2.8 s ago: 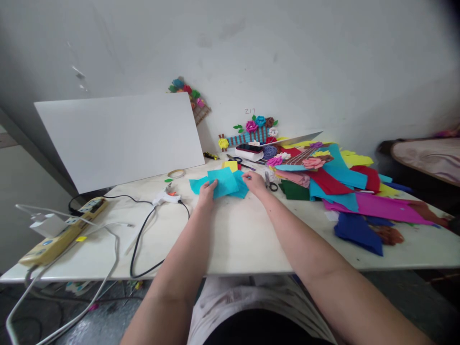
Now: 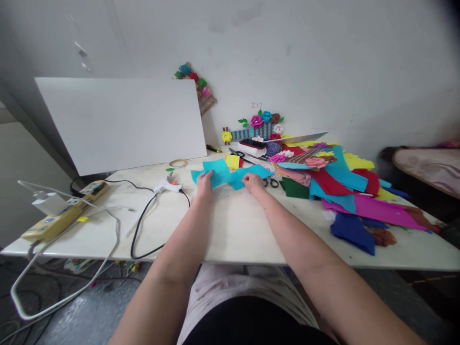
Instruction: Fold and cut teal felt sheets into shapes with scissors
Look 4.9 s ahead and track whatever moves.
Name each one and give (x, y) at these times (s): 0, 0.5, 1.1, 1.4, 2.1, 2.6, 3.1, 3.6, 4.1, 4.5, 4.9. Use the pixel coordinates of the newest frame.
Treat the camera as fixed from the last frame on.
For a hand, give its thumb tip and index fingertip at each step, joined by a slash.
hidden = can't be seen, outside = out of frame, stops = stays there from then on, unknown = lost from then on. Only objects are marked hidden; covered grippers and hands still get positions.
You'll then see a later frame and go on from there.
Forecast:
teal felt sheet: (217, 172) (207, 169) (217, 171) (222, 172) stops
left hand: (212, 169)/(206, 171) (201, 169)/(200, 168) (212, 169)/(213, 167) (217, 170)/(223, 168) (218, 171)/(223, 171) (219, 172)/(223, 170) (219, 172)/(223, 170) (219, 172)/(224, 170) (217, 171)/(221, 169) stops

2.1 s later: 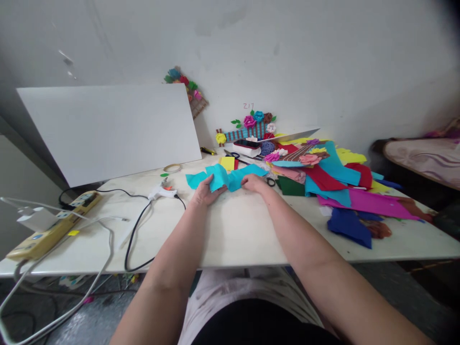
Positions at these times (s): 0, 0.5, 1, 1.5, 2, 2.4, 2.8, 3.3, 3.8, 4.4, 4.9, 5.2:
teal felt sheet: (218, 176) (218, 176) (218, 176) (218, 177) (216, 175) (213, 175) (217, 175) (217, 176) (217, 176) (217, 175) (207, 172) (209, 170)
left hand: (213, 174)/(219, 173) (214, 174)/(219, 172) (214, 175)/(218, 173) (214, 175)/(219, 172) (212, 174)/(217, 172) (210, 173)/(214, 170) (213, 173)/(215, 171) (212, 174)/(217, 172) (212, 174)/(216, 173) (213, 174)/(217, 172) (204, 171)/(211, 167) (205, 168)/(213, 165)
right hand: (244, 187)/(240, 186) (244, 187)/(241, 186) (240, 185)/(239, 186) (239, 185)/(238, 186) (240, 183)/(237, 183) (240, 182)/(238, 182) (241, 186)/(236, 183) (241, 188)/(236, 183) (238, 186)/(236, 183) (233, 183)/(233, 188) (236, 175)/(236, 177) (232, 176)/(232, 177)

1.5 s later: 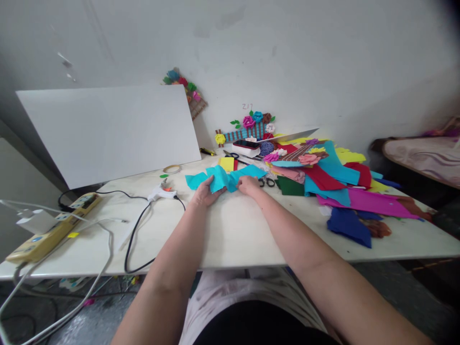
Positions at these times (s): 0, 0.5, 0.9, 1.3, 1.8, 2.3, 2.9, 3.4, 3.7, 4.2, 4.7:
teal felt sheet: (218, 177) (216, 176) (213, 176) (216, 176) (217, 176) (216, 177) (217, 176) (206, 173) (208, 171) (217, 174) (220, 175)
teal felt sheet: (233, 181) (233, 181) (233, 181) (233, 181) (233, 181) (233, 181) (233, 181) (230, 175) (228, 175) (221, 180) (224, 179)
left hand: (214, 175)/(218, 173) (212, 175)/(216, 172) (209, 174)/(214, 171) (212, 174)/(215, 172) (212, 175)/(216, 173) (212, 175)/(216, 174) (212, 175)/(216, 173) (203, 172)/(211, 167) (205, 169)/(212, 165) (214, 171)/(218, 168) (219, 172)/(222, 172)
right hand: (238, 185)/(238, 187) (239, 183)/(237, 183) (240, 183)/(237, 183) (241, 186)/(236, 184) (240, 188)/(235, 183) (237, 187)/(236, 184) (232, 183)/(233, 189) (236, 176)/(236, 178) (232, 177)/(232, 178) (227, 183)/(227, 186) (223, 188)/(224, 187)

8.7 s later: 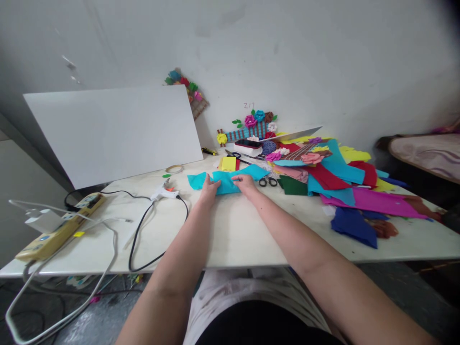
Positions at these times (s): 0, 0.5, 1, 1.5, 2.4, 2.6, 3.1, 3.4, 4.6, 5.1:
left hand: (222, 180)/(208, 174) (223, 180)/(221, 177) (222, 179)/(220, 179) (224, 180)/(221, 179) (218, 183)/(216, 185) stops

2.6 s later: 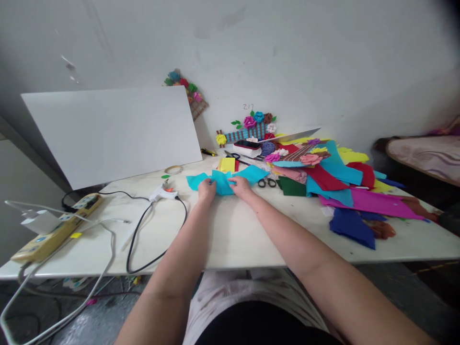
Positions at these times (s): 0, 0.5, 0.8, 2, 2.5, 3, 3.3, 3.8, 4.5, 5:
left hand: (214, 182)/(215, 185) (214, 182)/(215, 185) (214, 182)/(214, 187) (215, 182)/(215, 187) (214, 183)/(215, 188) (213, 184)/(214, 188) (214, 183)/(214, 184) (214, 185)/(213, 180) (214, 186)/(212, 175) (217, 189)/(217, 182)

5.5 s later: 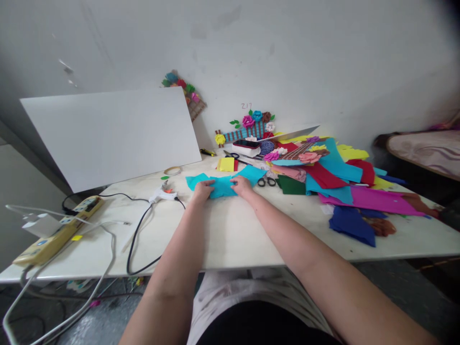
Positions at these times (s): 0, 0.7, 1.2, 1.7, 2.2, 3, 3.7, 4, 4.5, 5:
right hand: (232, 186)/(228, 182) (228, 184)/(225, 178) (214, 201)/(213, 187) (215, 198)/(213, 186) (223, 192)/(215, 184) (219, 191)/(211, 184) (217, 194)/(208, 187) (218, 193)/(210, 184) (217, 192)/(210, 186) (219, 192)/(213, 181)

